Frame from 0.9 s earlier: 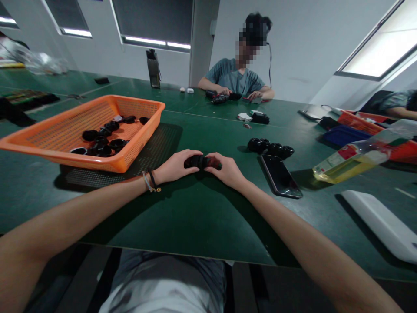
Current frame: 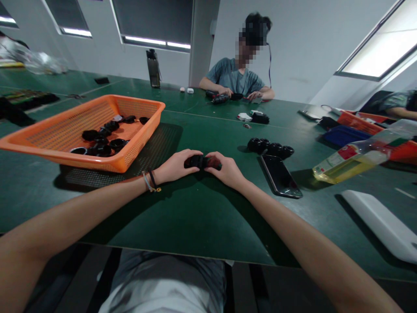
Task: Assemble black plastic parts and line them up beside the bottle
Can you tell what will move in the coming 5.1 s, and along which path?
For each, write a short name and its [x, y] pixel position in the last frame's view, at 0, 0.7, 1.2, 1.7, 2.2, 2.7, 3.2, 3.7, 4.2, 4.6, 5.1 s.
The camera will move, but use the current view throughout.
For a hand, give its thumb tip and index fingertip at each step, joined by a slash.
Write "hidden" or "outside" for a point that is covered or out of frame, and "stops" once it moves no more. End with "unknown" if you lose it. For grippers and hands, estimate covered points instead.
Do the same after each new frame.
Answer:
left hand: [198, 170]/[203, 156] [198, 169]/[202, 156] [198, 169]/[202, 155] [198, 169]/[202, 155] [198, 168]/[202, 155] [199, 170]/[203, 155] [200, 172]/[203, 160] [201, 174]/[203, 159] [201, 174]/[203, 159] [201, 168]/[203, 159] [201, 169]/[200, 165]

